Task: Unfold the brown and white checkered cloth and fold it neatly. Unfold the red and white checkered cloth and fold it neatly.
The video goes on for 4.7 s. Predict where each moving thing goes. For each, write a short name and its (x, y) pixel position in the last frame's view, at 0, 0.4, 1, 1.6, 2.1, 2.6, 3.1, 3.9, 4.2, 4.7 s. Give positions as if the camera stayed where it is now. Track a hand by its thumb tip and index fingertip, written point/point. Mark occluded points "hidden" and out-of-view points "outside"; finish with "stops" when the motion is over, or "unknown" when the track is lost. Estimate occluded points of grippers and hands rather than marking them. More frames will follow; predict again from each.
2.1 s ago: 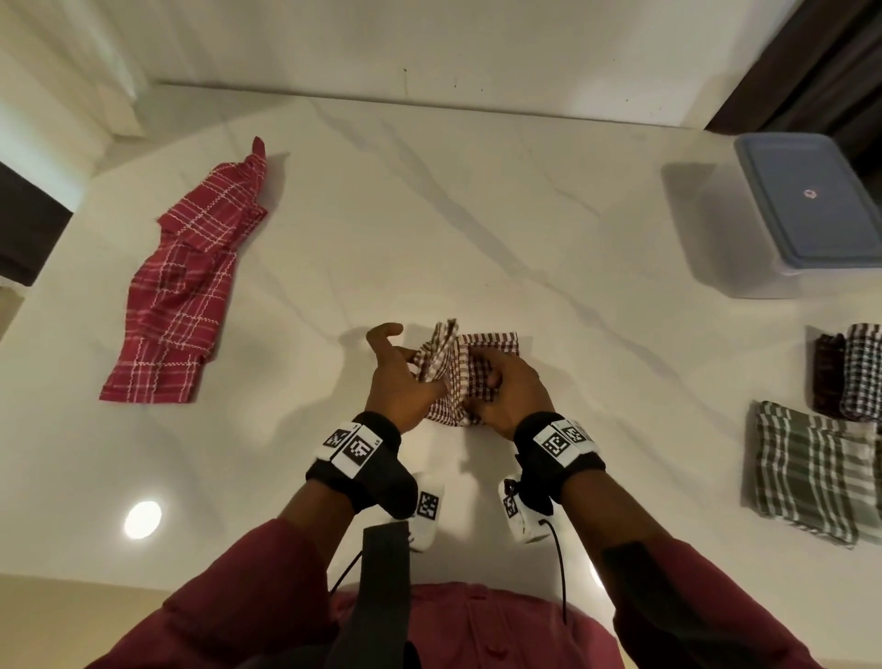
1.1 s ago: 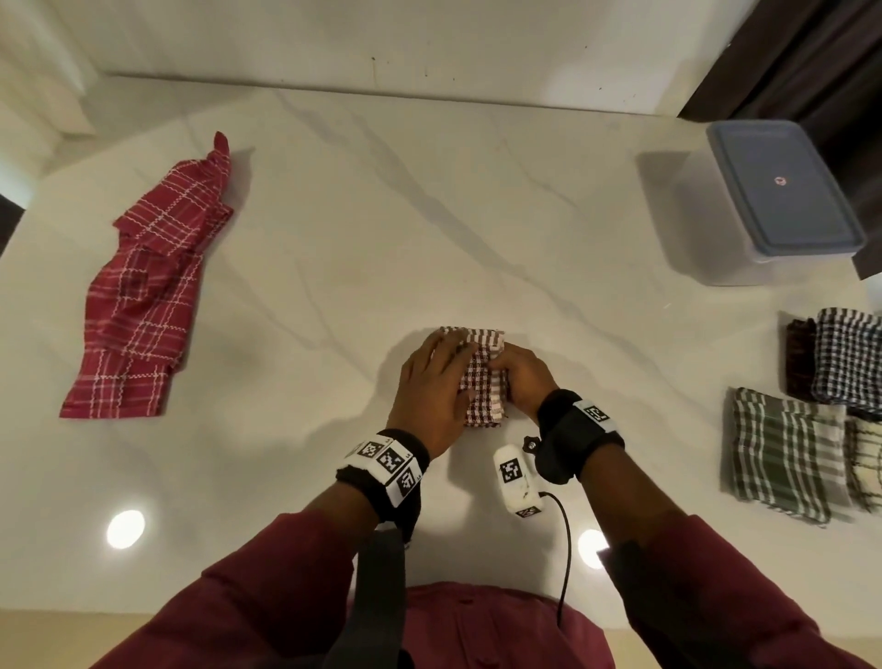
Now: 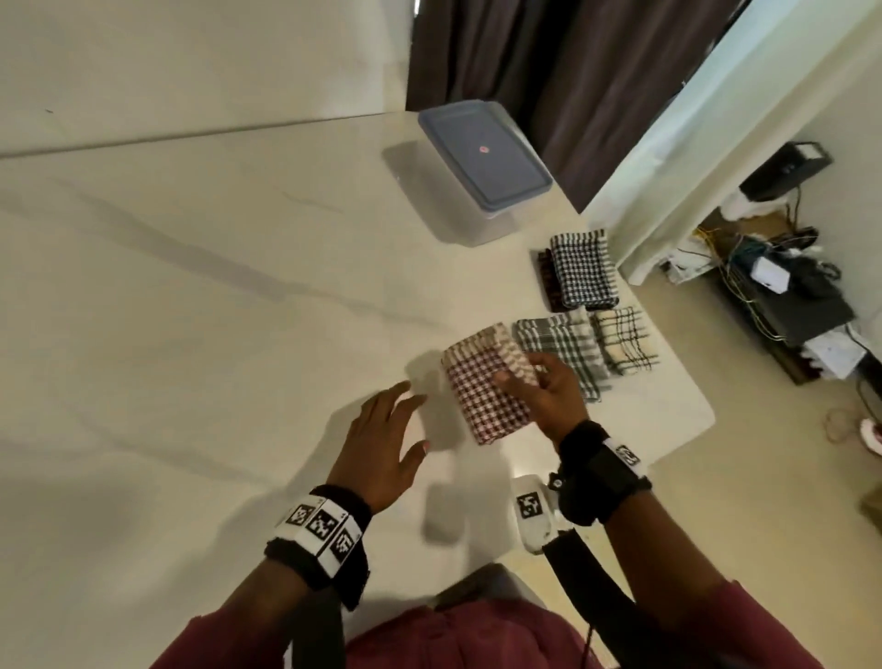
brown and white checkered cloth: (488, 382) (547, 350) (571, 350) stops
red and white checkered cloth: outside outside outside outside outside outside outside (182, 391) (191, 391) (229, 436)
left hand: (429, 441)/(424, 393) (499, 425)/(489, 389) (230, 554)/(218, 534) outside outside outside unknown
right hand: (495, 378)/(513, 371) (553, 370)/(554, 346) (276, 461)/(255, 419) (27, 602)/(41, 537) (36, 586)/(47, 530) outside outside (315, 444)/(314, 390) (268, 458)/(289, 398) (242, 401)/(256, 324)

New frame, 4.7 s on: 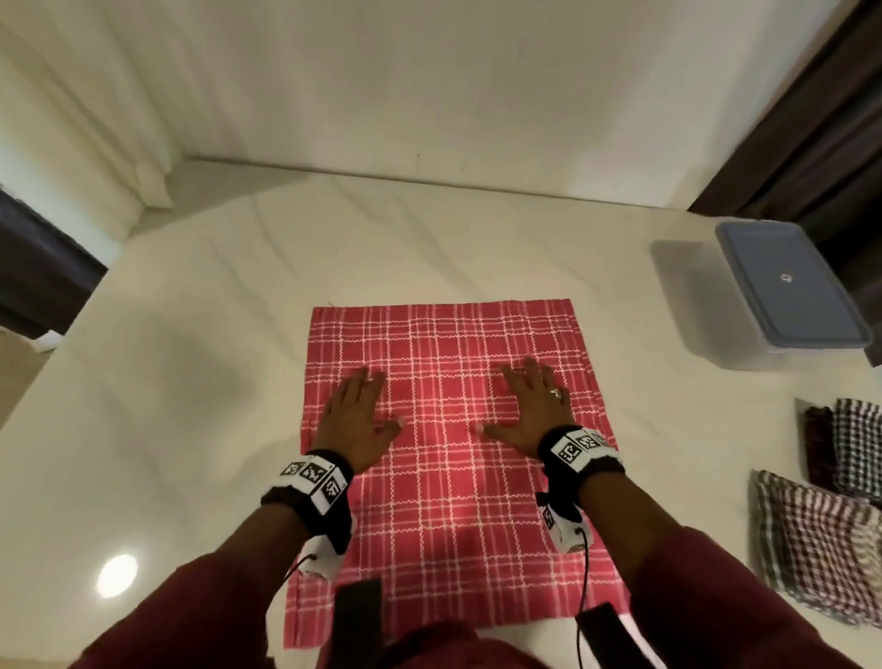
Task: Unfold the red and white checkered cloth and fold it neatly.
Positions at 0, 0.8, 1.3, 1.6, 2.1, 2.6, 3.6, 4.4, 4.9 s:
red and white checkered cloth: (448, 448) (503, 413) (503, 413) (503, 413) (503, 413) (503, 413) (503, 413) (488, 519) (480, 465)
left hand: (406, 416)/(384, 372) (425, 360)/(422, 269) (427, 370)/(426, 272) (432, 368)/(424, 269) (427, 476)/(416, 363) (438, 481)/(419, 363) (434, 603)/(389, 458) outside (356, 470)/(384, 454)
right hand: (474, 426)/(502, 364) (429, 364)/(441, 272) (501, 367)/(521, 286) (533, 356)/(580, 284) (410, 483)/(424, 372) (540, 455)/(598, 391) (565, 557)/(651, 523) outside (606, 482)/(581, 440)

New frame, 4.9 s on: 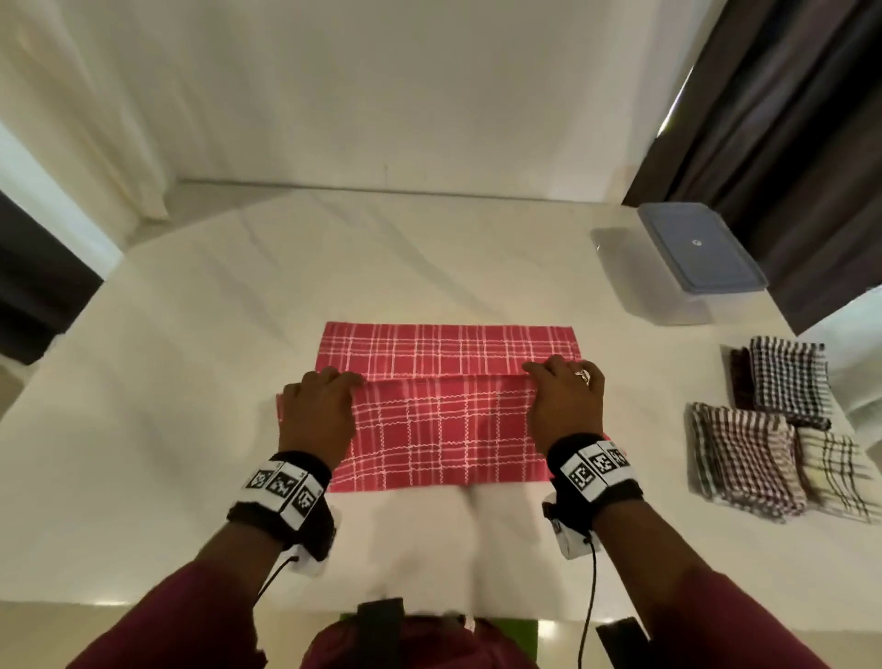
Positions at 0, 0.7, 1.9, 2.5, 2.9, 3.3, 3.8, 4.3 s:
red and white checkered cloth: (448, 407) (450, 389) (448, 376) (451, 380) (448, 375) (444, 346) (451, 348) (443, 340)
left hand: (337, 401)/(361, 389) (382, 319)/(385, 311) (407, 430)/(400, 333) (374, 447)/(373, 438) (364, 427)/(369, 426) (368, 328)/(384, 326) (376, 313)/(386, 318) (421, 345)/(424, 312)
right hand: (549, 398)/(528, 368) (531, 329)/(519, 320) (509, 415)/(541, 344) (490, 444)/(486, 433) (502, 427)/(493, 423) (518, 343)/(501, 335) (499, 320)/(489, 322) (445, 339)/(441, 312)

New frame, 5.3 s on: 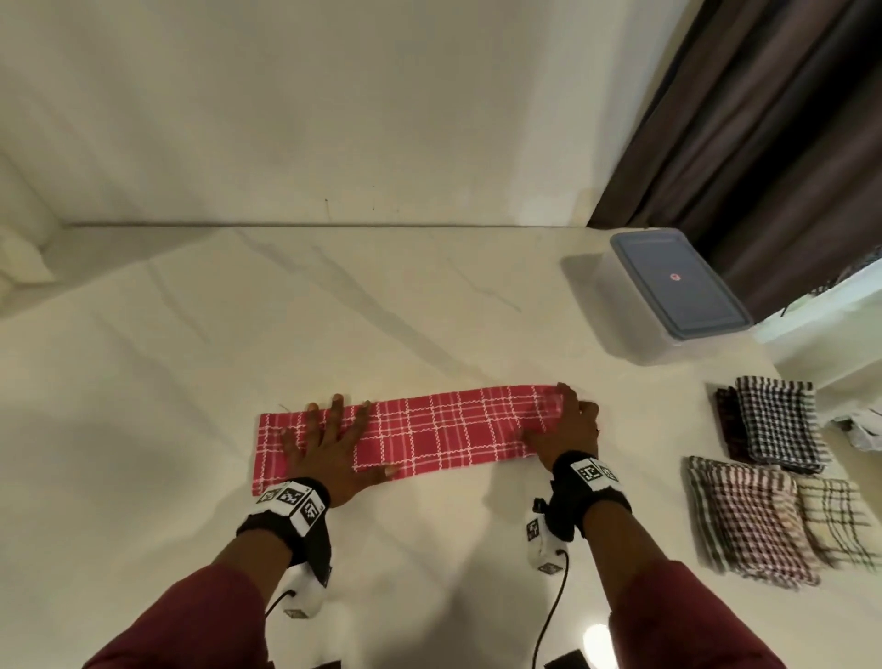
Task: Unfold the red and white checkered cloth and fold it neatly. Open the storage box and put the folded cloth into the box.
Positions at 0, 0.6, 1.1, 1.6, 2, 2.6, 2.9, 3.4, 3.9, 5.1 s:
red and white checkered cloth: (420, 433) (342, 456) (319, 452) (327, 450) (343, 453) (411, 495) (413, 495) (433, 493) (432, 477) (756, 505)
left hand: (395, 467)/(363, 399) (315, 450)/(308, 432) (268, 477)/(251, 451) (282, 470)/(250, 426) (312, 474)/(329, 422) (389, 536)/(394, 501) (396, 540)/(397, 485) (419, 539)/(397, 470) (398, 539)/(371, 472) (714, 521)/(682, 496)
right hand: (521, 433)/(558, 392) (376, 443)/(381, 396) (334, 480)/(319, 413) (344, 490)/(325, 429) (320, 510)/(340, 442) (429, 518)/(444, 459) (452, 500)/(474, 468) (458, 472)/(460, 432) (382, 520)/(405, 472) (778, 505)/(803, 485)

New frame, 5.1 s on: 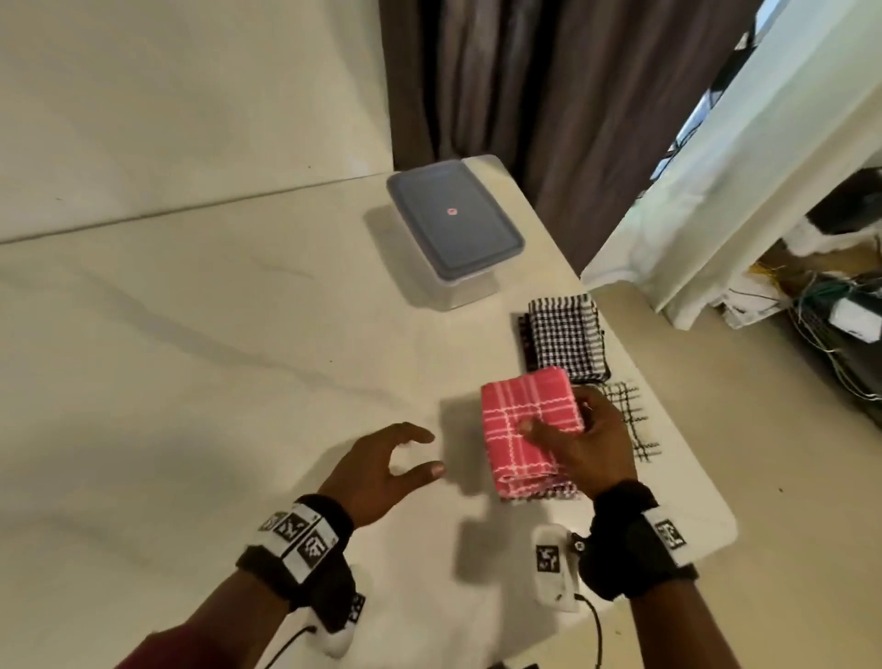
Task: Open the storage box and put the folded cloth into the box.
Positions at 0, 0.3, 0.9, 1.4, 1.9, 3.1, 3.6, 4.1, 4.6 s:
red and white checkered cloth: (531, 430) (543, 440) (556, 430) stops
clear plastic storage box: (448, 273) (448, 273) (463, 297) (356, 341) (128, 540) (116, 568) outside (219, 451) (238, 457)
blue-grey box lid: (452, 214) (452, 214) (453, 215) (334, 270) (100, 460) (174, 458) outside (15, 558) outside
left hand: (447, 468)/(436, 446) (472, 416)/(456, 406) (432, 281)/(417, 270) (287, 346)/(281, 323) outside (53, 560)/(109, 513) outside outside outside/(16, 529)
right hand: (525, 431)/(553, 404) (540, 402)/(587, 358) (486, 215)/(508, 199) (353, 312)/(387, 263) (123, 543)/(185, 443) (88, 592)/(120, 491) outside (47, 593)/(112, 492) (55, 563)/(68, 538)

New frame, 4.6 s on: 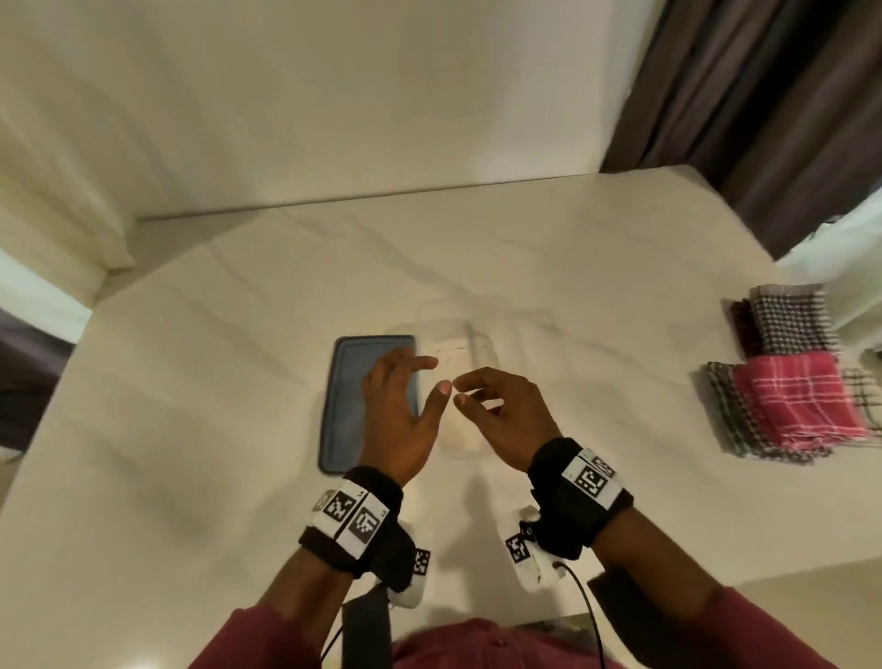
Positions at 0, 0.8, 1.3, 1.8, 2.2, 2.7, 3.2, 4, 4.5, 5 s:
brown and white checkered cloth: (751, 410) (807, 449) (744, 401) (448, 430) (379, 461) (379, 448) (341, 371) (336, 390) (333, 374) (424, 311)
red and white checkered cloth: (803, 399) (784, 400) (789, 380) (415, 368) (353, 402) (351, 395) (385, 339) (463, 398) stops
green and white plaid cloth: (730, 411) (734, 406) (741, 332) (412, 450) (365, 478) (364, 466) (333, 370) (338, 455) (338, 443) (374, 291)
cream cloth with black stripes: (864, 400) (836, 394) (838, 378) (564, 310) (450, 337) (455, 361) (446, 342) (446, 342) (446, 342) hidden
left hand: (451, 384)/(441, 365) (812, 399)/(735, 389) (799, 380)/(766, 353) (395, 362)/(402, 347) (340, 395)/(346, 385) (332, 388)/(342, 374) (309, 320)/(356, 315) (296, 387)/(318, 373) (293, 374)/(318, 360) (383, 287)/(384, 283)
right hand: (460, 394)/(458, 383) (831, 400)/(875, 398) (813, 379)/(818, 364) (567, 304)/(557, 290) (452, 328)/(453, 332) (445, 326)/(477, 302) (390, 342)/(396, 318) (465, 406)/(464, 387) (478, 409)/(490, 353) (414, 324)/(414, 304)

